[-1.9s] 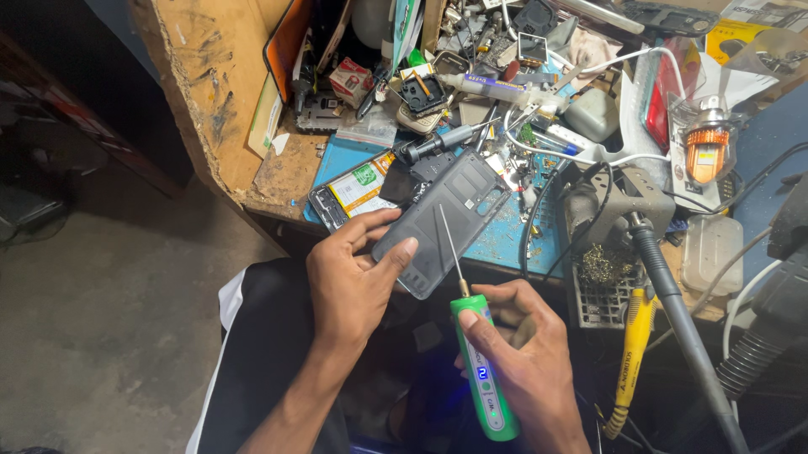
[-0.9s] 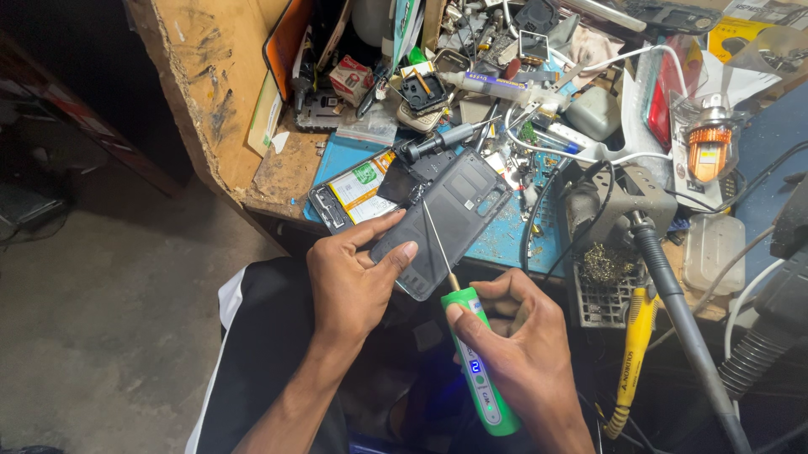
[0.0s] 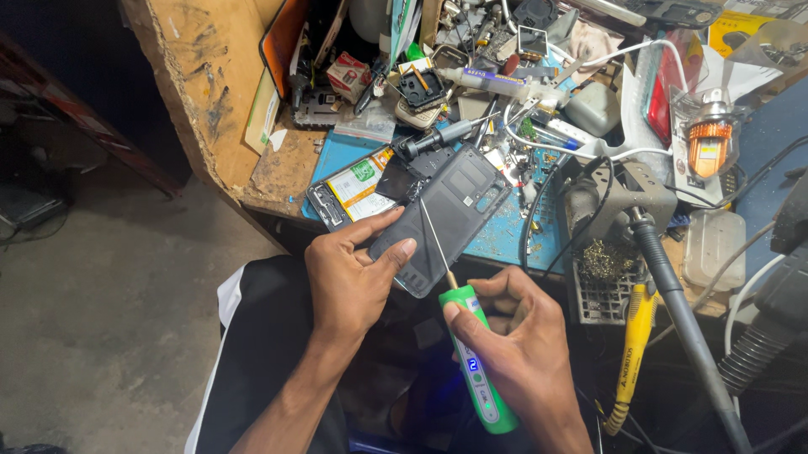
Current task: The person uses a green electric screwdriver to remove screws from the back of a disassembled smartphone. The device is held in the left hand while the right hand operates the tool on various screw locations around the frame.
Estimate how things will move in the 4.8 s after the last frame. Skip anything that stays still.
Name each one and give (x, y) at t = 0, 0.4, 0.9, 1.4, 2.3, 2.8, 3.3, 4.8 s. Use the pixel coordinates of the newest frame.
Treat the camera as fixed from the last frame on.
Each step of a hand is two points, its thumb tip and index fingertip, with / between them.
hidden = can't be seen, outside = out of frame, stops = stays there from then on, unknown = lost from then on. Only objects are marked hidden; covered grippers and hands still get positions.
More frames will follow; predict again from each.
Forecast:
dark gray phone back cover: (439, 222) (439, 222) (442, 223) (442, 224) (439, 225) (446, 221) (453, 224) (456, 223)
green electric screwdriver: (475, 353) (474, 353) (473, 352) (474, 365) (472, 365) (476, 355) (478, 376) (474, 367)
left hand: (413, 245)/(398, 210) (412, 246)/(399, 212) (412, 247)/(399, 213) (411, 249)/(401, 215) (410, 245)/(397, 213) (411, 258)/(404, 226) (419, 261)/(413, 229) (424, 260)/(414, 226)
right hand: (449, 309)/(466, 297) (447, 310)/(466, 298) (449, 310)/(467, 298) (446, 320)/(465, 307) (446, 323)/(463, 310) (450, 309)/(467, 300) (454, 329)/(469, 320) (449, 319)/(465, 315)

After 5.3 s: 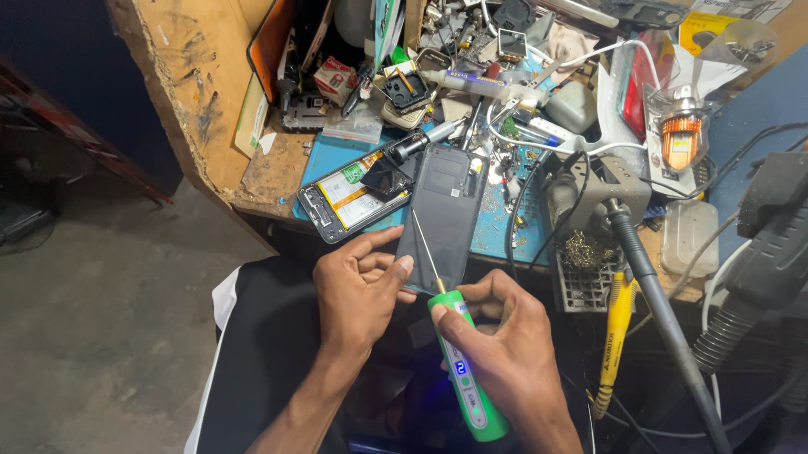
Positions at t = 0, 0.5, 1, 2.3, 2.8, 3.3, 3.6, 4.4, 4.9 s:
dark gray phone back cover: (442, 221) (442, 219) (442, 220) (434, 239) (427, 230) (418, 222) stops
green electric screwdriver: (463, 358) (467, 342) (469, 345) (466, 350) (465, 349) (470, 338) (470, 340) (464, 343) (471, 342)
left hand: (411, 259)/(400, 227) (410, 259)/(400, 227) (411, 258)/(401, 225) (404, 262)/(384, 222) (394, 235)/(389, 210) (383, 224)/(375, 195) (384, 226)/(370, 196) (387, 228)/(380, 206) (388, 228)/(381, 207)
right hand: (438, 309)/(456, 297) (442, 298)/(459, 291) (439, 299)/(460, 290) (449, 309)/(471, 283) (446, 312)/(463, 282) (450, 294)/(474, 273) (450, 299)/(472, 275) (442, 304)/(466, 281) (446, 300)/(468, 281)

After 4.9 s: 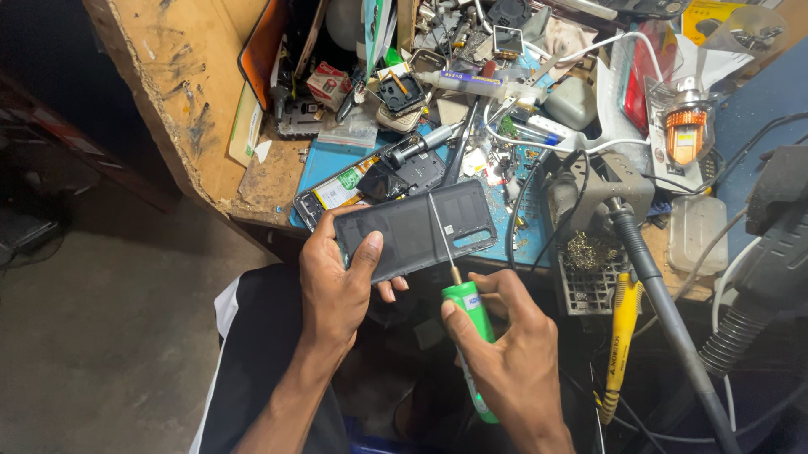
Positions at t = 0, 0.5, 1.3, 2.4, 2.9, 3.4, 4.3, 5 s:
green electric screwdriver: (470, 346) (465, 349) (461, 352) (451, 356) (451, 358) (457, 356) (473, 349) (469, 350)
right hand: (444, 303)/(466, 283) (441, 305)/(462, 283) (440, 313)/(460, 285) (428, 319)/(447, 293) (428, 317)/(446, 293) (430, 312)/(452, 295) (449, 301)/(470, 280) (450, 310)/(468, 286)

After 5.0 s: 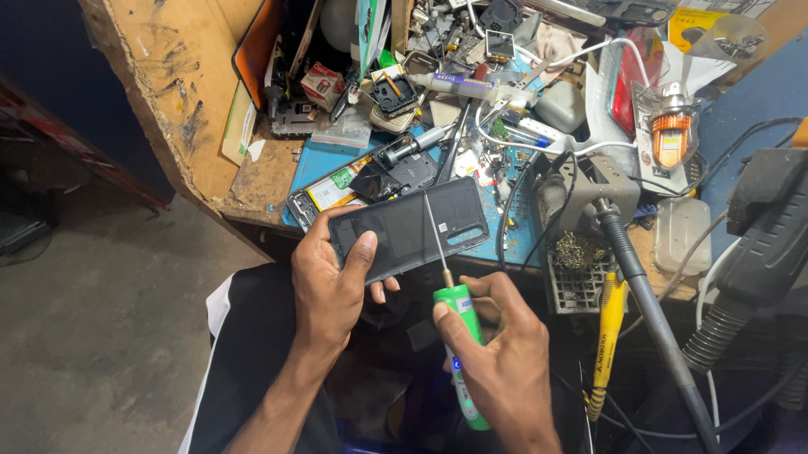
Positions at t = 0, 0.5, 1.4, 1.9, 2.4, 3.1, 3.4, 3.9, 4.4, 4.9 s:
green electric screwdriver: (462, 349) (459, 351) (473, 348) (489, 340) (493, 337) (493, 339) (482, 344) (456, 356) (438, 365) (435, 365)
right hand: (444, 310)/(461, 286) (433, 302)/(456, 280) (454, 301)/(472, 278) (468, 292)/(485, 285) (472, 291)/(488, 282) (472, 291)/(488, 282) (460, 296)/(483, 281) (432, 314)/(453, 294) (411, 326)/(433, 299) (408, 325)/(430, 304)

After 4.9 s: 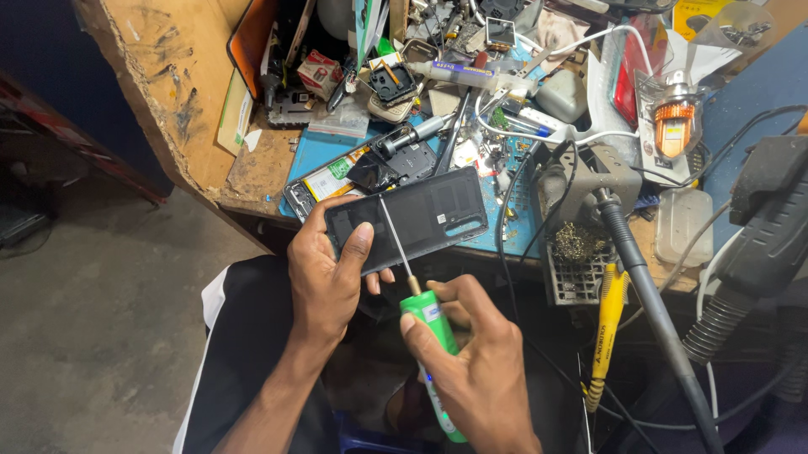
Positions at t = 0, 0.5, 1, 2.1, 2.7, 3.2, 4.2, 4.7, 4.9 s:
right hand: (408, 317)/(430, 297) (402, 316)/(428, 297) (401, 318)/(424, 297) (399, 321)/(423, 299) (415, 312)/(437, 286) (401, 312)/(424, 289) (416, 311)/(438, 293) (415, 314)/(439, 296) (421, 309)/(443, 285)

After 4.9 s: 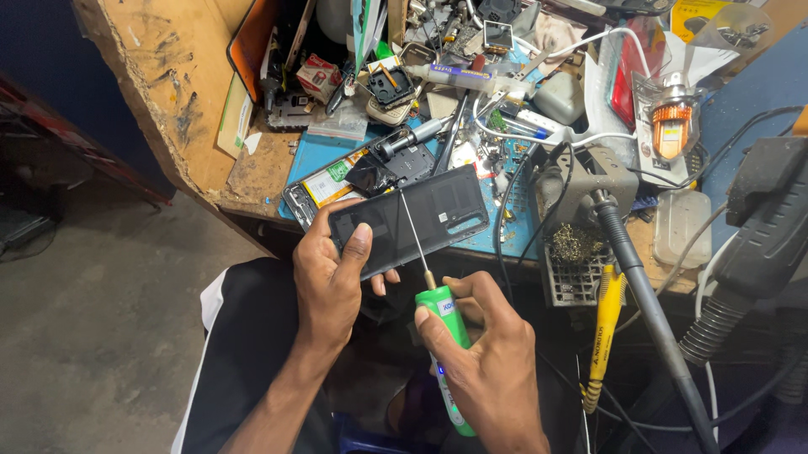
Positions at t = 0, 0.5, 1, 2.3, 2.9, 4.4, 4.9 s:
dark gray phone back cover: (408, 222) (407, 223) (407, 224) (406, 224) (407, 224) (405, 225) (383, 226)
green electric screwdriver: (447, 354) (442, 358) (442, 358) (454, 350) (457, 348) (489, 336) (473, 367)
left hand: (369, 225)/(371, 204) (368, 225)/(371, 203) (368, 225)/(371, 205) (367, 225)/(372, 207) (368, 226)/(371, 206) (366, 226)/(371, 208) (348, 224)/(344, 201)
right hand: (421, 311)/(443, 288) (416, 315)/(440, 297) (415, 314)/(439, 298) (430, 309)/(452, 281) (432, 303)/(456, 278) (466, 282)/(489, 278) (448, 320)/(467, 301)

